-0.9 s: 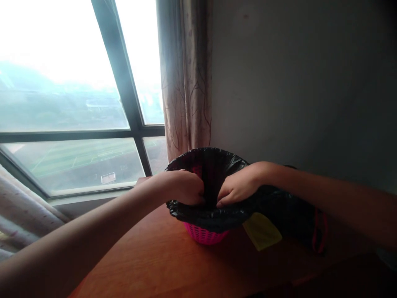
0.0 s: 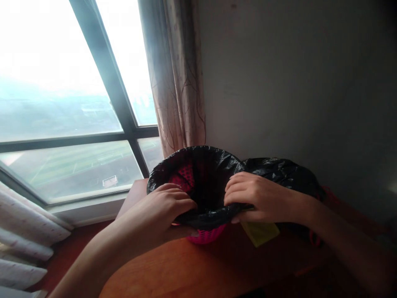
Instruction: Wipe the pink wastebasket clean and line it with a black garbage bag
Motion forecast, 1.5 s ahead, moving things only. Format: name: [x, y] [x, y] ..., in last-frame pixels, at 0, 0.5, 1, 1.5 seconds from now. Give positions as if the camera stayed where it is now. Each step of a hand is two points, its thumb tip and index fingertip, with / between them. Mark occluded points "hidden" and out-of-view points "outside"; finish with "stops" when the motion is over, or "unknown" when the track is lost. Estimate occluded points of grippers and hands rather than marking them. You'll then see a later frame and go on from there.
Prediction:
pink plastic wastebasket: [205, 233] [201, 232] [213, 196] [232, 181]
black garbage bag liner: [202, 186] [198, 186] [213, 162] [235, 152]
yellow cloth: [261, 232] [261, 232] [261, 232] [259, 221]
left hand: [195, 231]/[195, 220] [169, 226]/[159, 208] [202, 204]/[190, 185] [224, 192]/[211, 175]
right hand: [235, 222]/[229, 210] [241, 226]/[242, 209] [232, 200]/[235, 184] [253, 227]/[247, 214]

